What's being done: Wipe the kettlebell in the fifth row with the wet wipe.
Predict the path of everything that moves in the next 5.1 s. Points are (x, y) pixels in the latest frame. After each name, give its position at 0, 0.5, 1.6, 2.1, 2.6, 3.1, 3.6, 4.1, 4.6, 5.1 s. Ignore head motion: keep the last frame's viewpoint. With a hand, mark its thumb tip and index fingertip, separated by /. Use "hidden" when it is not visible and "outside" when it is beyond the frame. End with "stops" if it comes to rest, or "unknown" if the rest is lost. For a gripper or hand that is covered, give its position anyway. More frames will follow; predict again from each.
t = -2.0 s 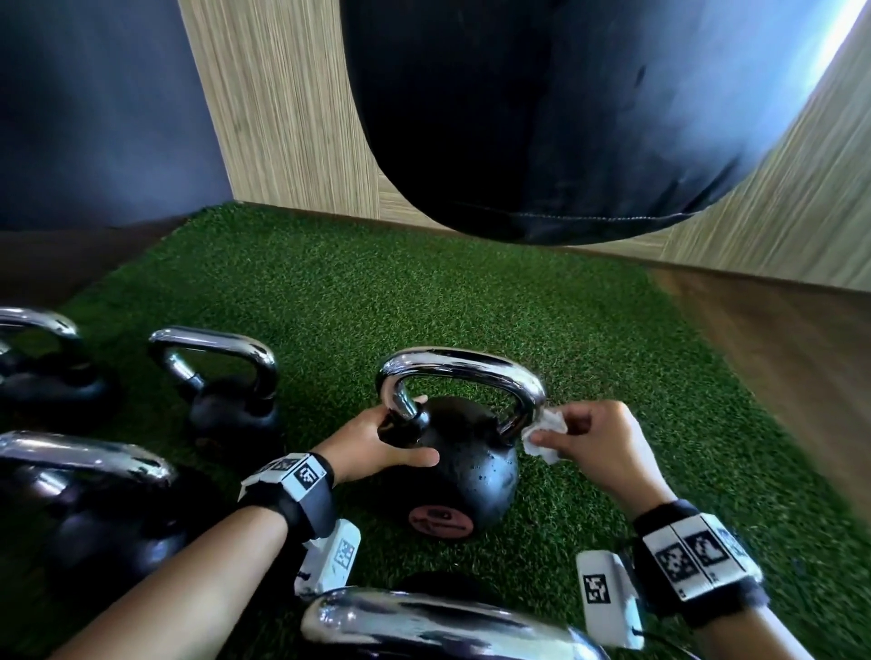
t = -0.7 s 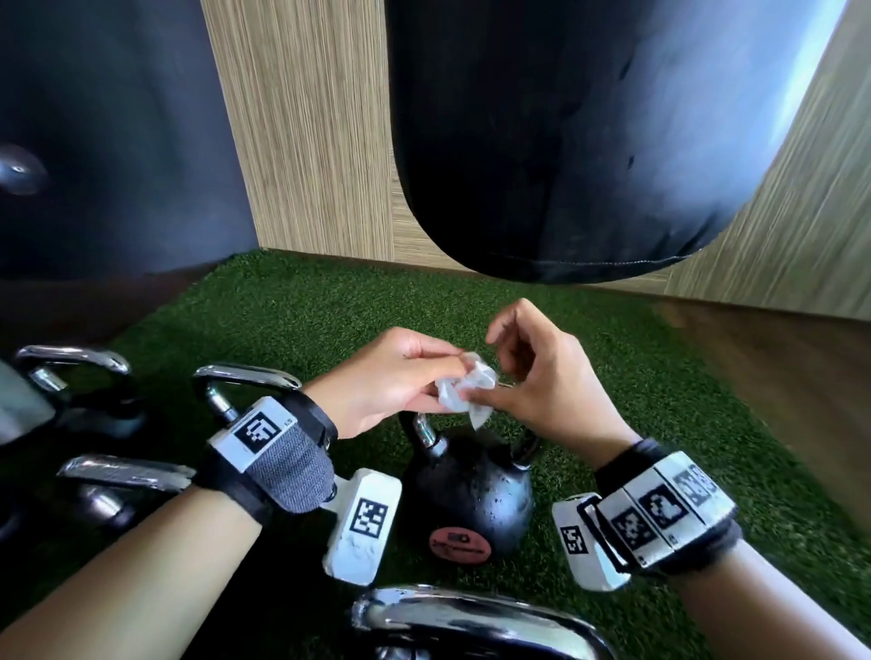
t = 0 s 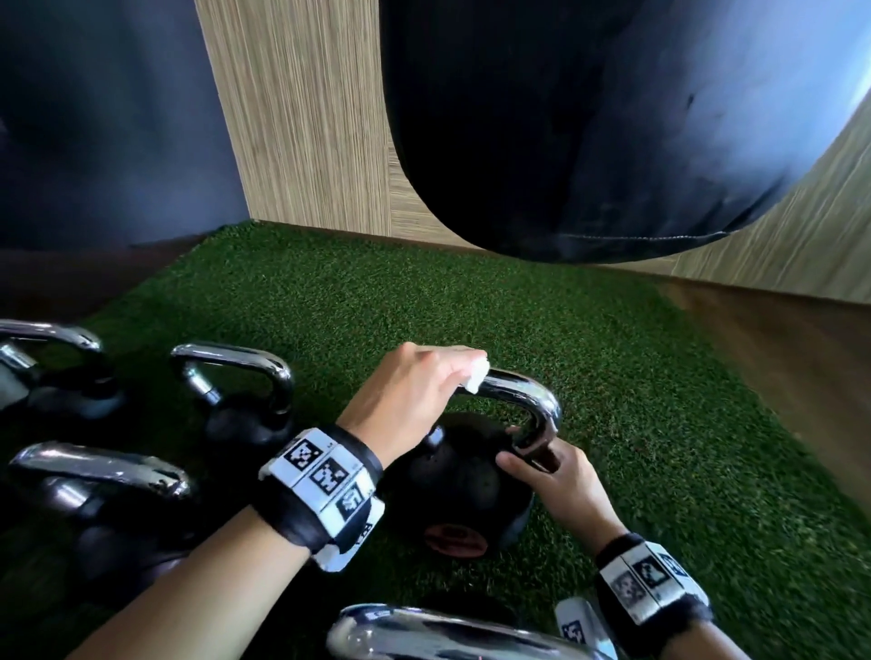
crumpled white wet wipe: (475, 374) (402, 378) (458, 394) (463, 387) (476, 352) (465, 382) (460, 468) (466, 478) (463, 359) (535, 379)
left hand: (460, 363)/(471, 369) (391, 371)/(410, 357) (467, 384)/(449, 403) (465, 376)/(451, 402) (470, 357)/(485, 348) (470, 383)/(470, 372) (456, 482)/(459, 466) (458, 488)/(460, 485) (460, 356)/(467, 342) (455, 414)/(470, 377)
right hand: (497, 459)/(506, 447) (499, 459)/(507, 451) (531, 511)/(498, 474) (489, 442)/(493, 409) (487, 444)/(489, 412) (488, 444)/(492, 411) (488, 447)/(494, 415) (485, 449)/(490, 417) (487, 407)/(496, 345) (532, 383)/(542, 351)

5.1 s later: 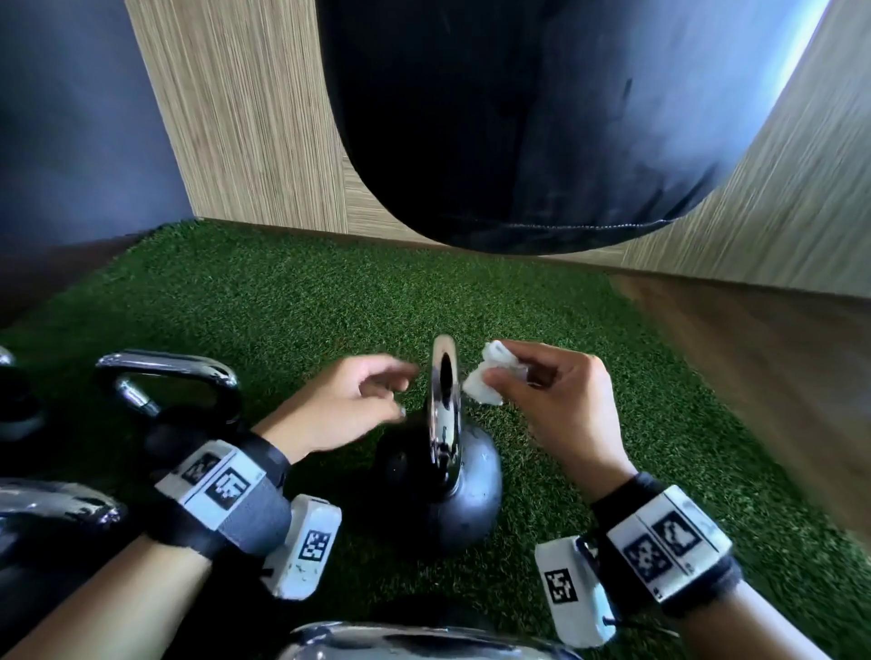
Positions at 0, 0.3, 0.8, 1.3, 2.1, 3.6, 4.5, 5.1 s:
crumpled white wet wipe: (490, 373) (491, 395) (460, 391) (467, 372) (447, 414) (451, 413) (470, 371) (456, 386)
left hand: (412, 413)/(426, 374) (475, 525)/(446, 403) (460, 502)/(456, 415) (444, 507)/(451, 414) (442, 523)/(455, 421) (445, 528)/(463, 432) (441, 526)/(442, 435) (440, 527)/(419, 411)
right hand: (487, 377)/(496, 344) (489, 407)/(498, 376) (453, 394)/(461, 398) (466, 364)/(466, 353) (449, 423)/(453, 407) (441, 425)/(424, 411) (457, 371)/(473, 368) (452, 383)/(459, 381)

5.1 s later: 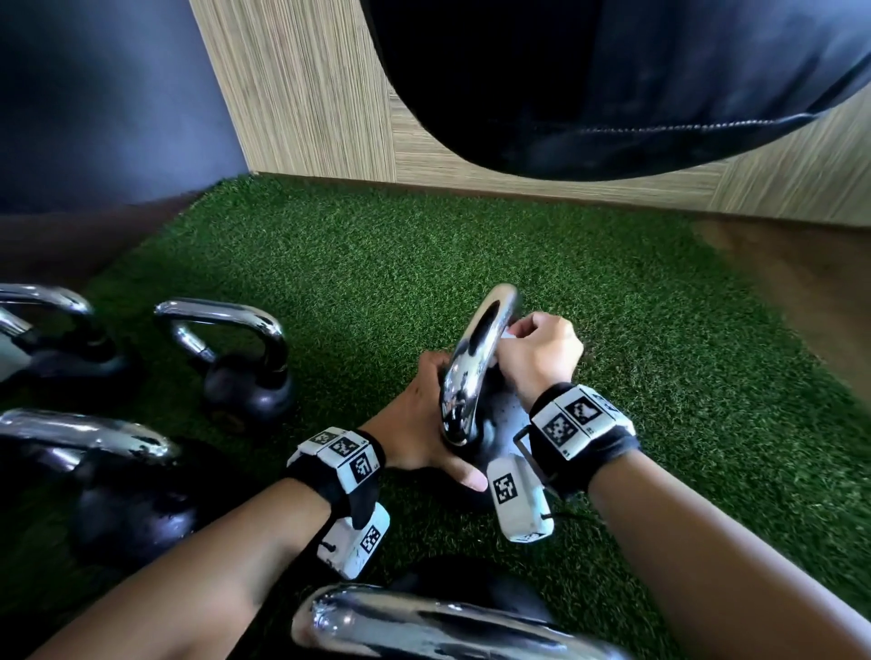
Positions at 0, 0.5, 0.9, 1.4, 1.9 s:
crumpled white wet wipe: (505, 340) (518, 282) (522, 300) (574, 342) (589, 372)
left hand: (483, 488)/(464, 366) (478, 351)/(449, 337) (482, 389)/(451, 364) (456, 361)/(419, 332) (416, 376)/(425, 329)
right hand: (501, 337)/(509, 336) (527, 283)/(516, 266) (502, 310)/(489, 290) (556, 350)/(559, 337) (573, 361)/(569, 353)

